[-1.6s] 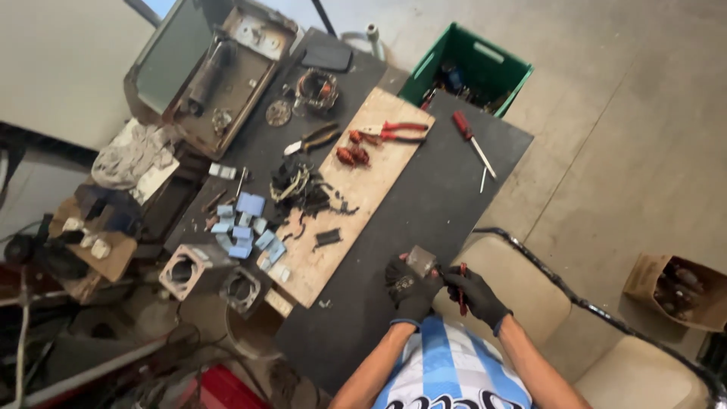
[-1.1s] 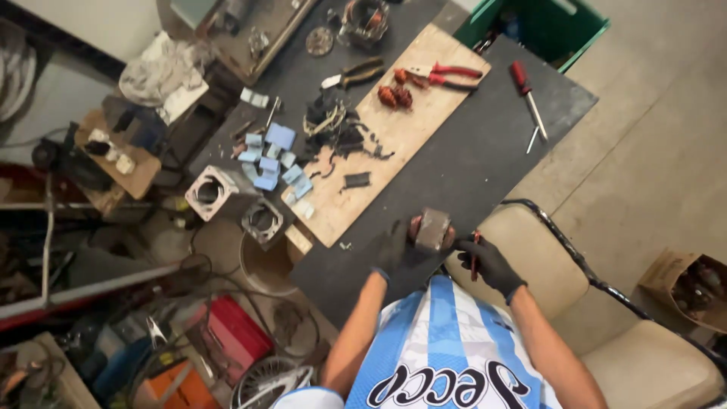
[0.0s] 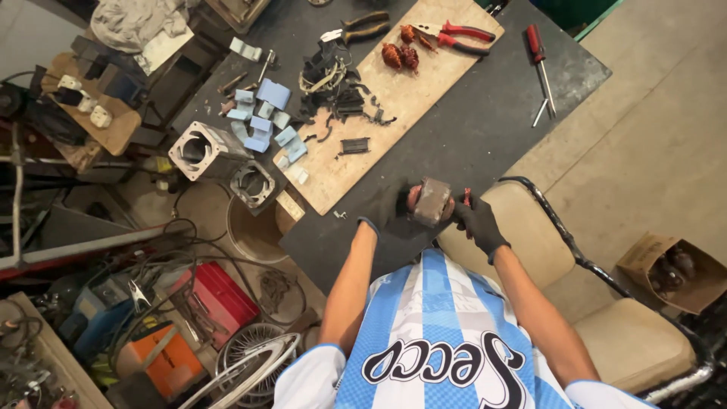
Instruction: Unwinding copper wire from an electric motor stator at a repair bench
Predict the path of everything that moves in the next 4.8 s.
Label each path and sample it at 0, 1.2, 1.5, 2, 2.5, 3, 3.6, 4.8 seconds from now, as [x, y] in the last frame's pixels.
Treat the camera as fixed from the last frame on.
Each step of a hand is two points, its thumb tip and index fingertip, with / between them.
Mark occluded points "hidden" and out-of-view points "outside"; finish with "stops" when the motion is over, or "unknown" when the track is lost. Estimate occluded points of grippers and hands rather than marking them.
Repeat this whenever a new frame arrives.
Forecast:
wound bundle of copper wire: [467, 207] [566, 255] [571, 268] [629, 239] [475, 206] [492, 205] [466, 206] [473, 220]
left hand: [413, 181]/[411, 183] [409, 189]/[406, 190] [415, 191]/[416, 191] [419, 192]/[417, 197] [419, 181]/[414, 181] [413, 183]/[412, 182] [412, 185]/[400, 185] [417, 182]/[414, 183]
right hand: [451, 203]/[454, 207] [543, 251]/[546, 255] [555, 258]/[556, 263] [601, 227]/[603, 233] [454, 207]/[464, 198] [472, 212]/[479, 214] [450, 207]/[460, 213] [457, 223]/[462, 218]

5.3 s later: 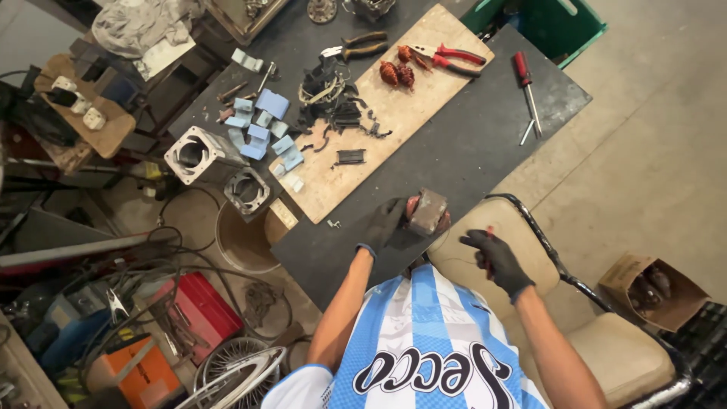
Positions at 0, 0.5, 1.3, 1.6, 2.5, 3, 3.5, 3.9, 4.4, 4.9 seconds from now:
wound bundle of copper wire: [490, 250] [491, 244] [468, 220] [481, 219] [480, 210] [472, 208] [455, 206] [454, 206] [477, 203] [457, 227]
left hand: [412, 194]/[408, 197] [413, 196]/[410, 200] [406, 197]/[407, 191] [410, 198]/[409, 194] [409, 198]/[409, 192] [409, 200]/[409, 194] [407, 194]/[411, 189] [408, 204]/[416, 190] [400, 208]/[397, 198] [399, 211]/[392, 204]
right hand: [469, 235]/[469, 235] [470, 237]/[473, 239] [458, 227]/[458, 222] [461, 225]/[464, 225] [457, 212]/[461, 213] [452, 211]/[454, 209] [444, 214]/[445, 220] [444, 220]/[449, 230] [457, 207]/[460, 209] [440, 230]/[445, 232]

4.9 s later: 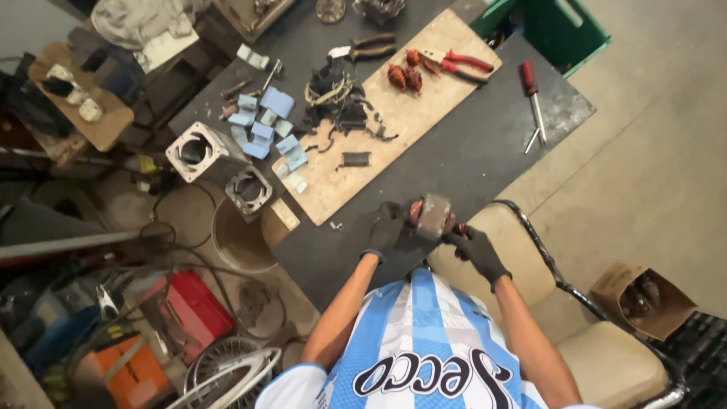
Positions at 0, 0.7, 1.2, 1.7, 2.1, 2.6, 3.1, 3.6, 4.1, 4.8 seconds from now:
wound bundle of copper wire: [462, 231] [501, 228] [601, 268] [492, 238] [501, 235] [467, 209] [467, 231] [463, 234] [489, 218] [463, 208]
left hand: [403, 213]/[396, 206] [404, 206]/[401, 205] [404, 207]/[409, 210] [414, 205]/[408, 206] [412, 207]/[409, 207] [420, 200]/[415, 199] [410, 215]/[406, 210] [415, 210]/[412, 209] [411, 212]/[406, 215] [421, 199]/[416, 200]
right hand: [445, 234]/[450, 235] [486, 228]/[488, 227] [589, 261]/[577, 268] [474, 239]/[478, 231] [482, 232]/[479, 232] [447, 212]/[451, 217] [447, 236]/[449, 233] [443, 237]/[451, 236] [472, 222]/[476, 222] [446, 212]/[451, 214]

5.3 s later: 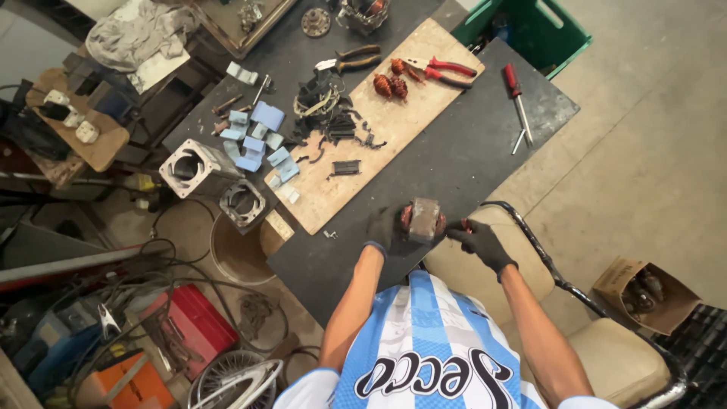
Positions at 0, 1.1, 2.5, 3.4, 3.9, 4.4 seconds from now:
motor stator with copper windings: [423, 220] [423, 220] [473, 147] [458, 131] [465, 134] [531, 208]
wound bundle of copper wire: [465, 226] [462, 224] [613, 351] hidden hidden hidden
left hand: [410, 201]/[406, 206] [403, 205]/[385, 208] [481, 165]/[467, 127] [463, 142]/[450, 98] [482, 134]/[466, 105] [551, 284]/[565, 266]
right hand: [446, 233]/[451, 230] [443, 230]/[448, 230] [594, 340]/[588, 347] [583, 362]/[570, 364] unknown

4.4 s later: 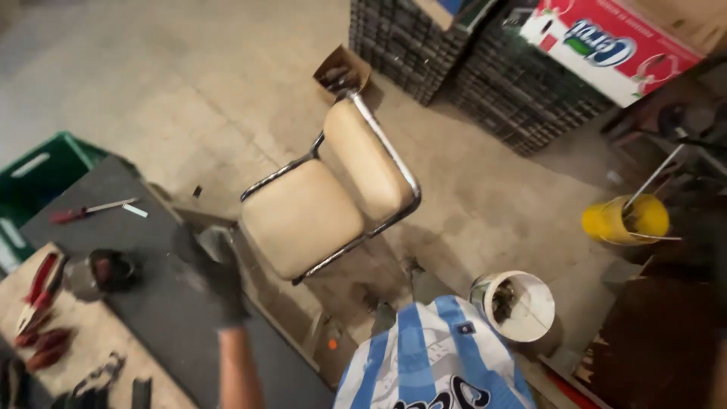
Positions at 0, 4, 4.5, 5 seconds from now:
motor stator with copper windings: [100, 274] [96, 274] [96, 294] [96, 294]
left hand: [211, 235]/[187, 227] [86, 262]/[68, 275] [260, 224]/[238, 221] [603, 138]/[552, 135]

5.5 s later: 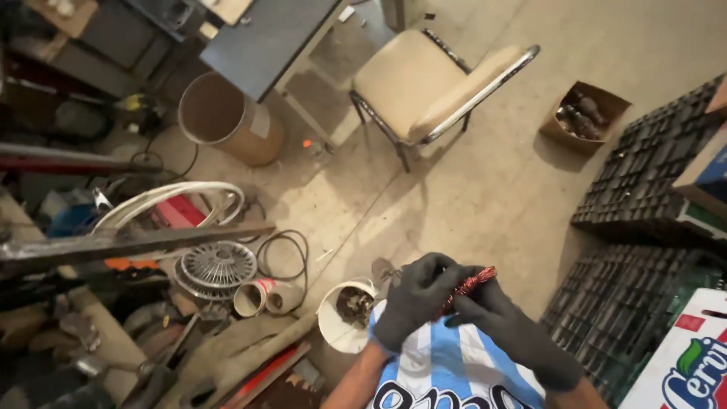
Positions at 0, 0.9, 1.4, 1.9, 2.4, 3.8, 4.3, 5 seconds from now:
wound bundle of copper wire: [469, 285] [406, 295] [420, 230] [409, 238] [411, 249] [343, 254] [354, 208] [360, 69]
left hand: [451, 265]/[454, 269] [404, 275]/[408, 262] [407, 286]/[402, 279] [400, 270]/[407, 269] [398, 265]/[403, 266] [347, 228]/[347, 227] [343, 191]/[342, 191] [357, 113]/[363, 115]
right hand: [462, 293]/[454, 273] [434, 297]/[420, 277] [436, 253]/[440, 230] [428, 259]/[433, 238] [431, 269]/[433, 251] [363, 254]/[356, 235] [370, 208]/[370, 195] [381, 80]/[378, 69]

